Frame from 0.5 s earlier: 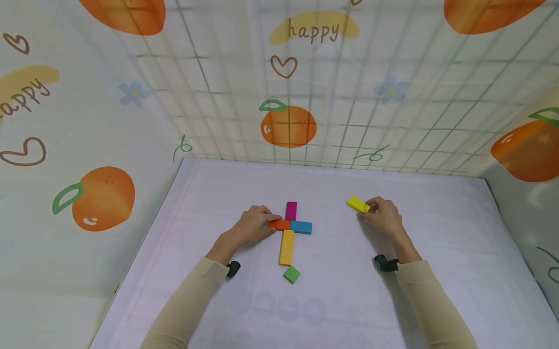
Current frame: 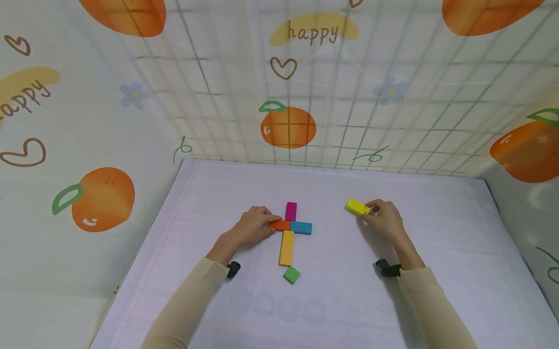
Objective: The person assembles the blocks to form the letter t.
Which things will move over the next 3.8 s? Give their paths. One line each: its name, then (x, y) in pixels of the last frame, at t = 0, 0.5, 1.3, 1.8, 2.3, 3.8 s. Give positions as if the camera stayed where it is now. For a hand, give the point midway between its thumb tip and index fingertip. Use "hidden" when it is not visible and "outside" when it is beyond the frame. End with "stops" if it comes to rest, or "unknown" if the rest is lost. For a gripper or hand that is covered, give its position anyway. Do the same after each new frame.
yellow rectangular block: (357, 207) (354, 217) (342, 240) (329, 256) (317, 275) (312, 282)
right hand: (362, 211) (358, 221) (345, 244) (331, 261) (320, 279) (315, 286)

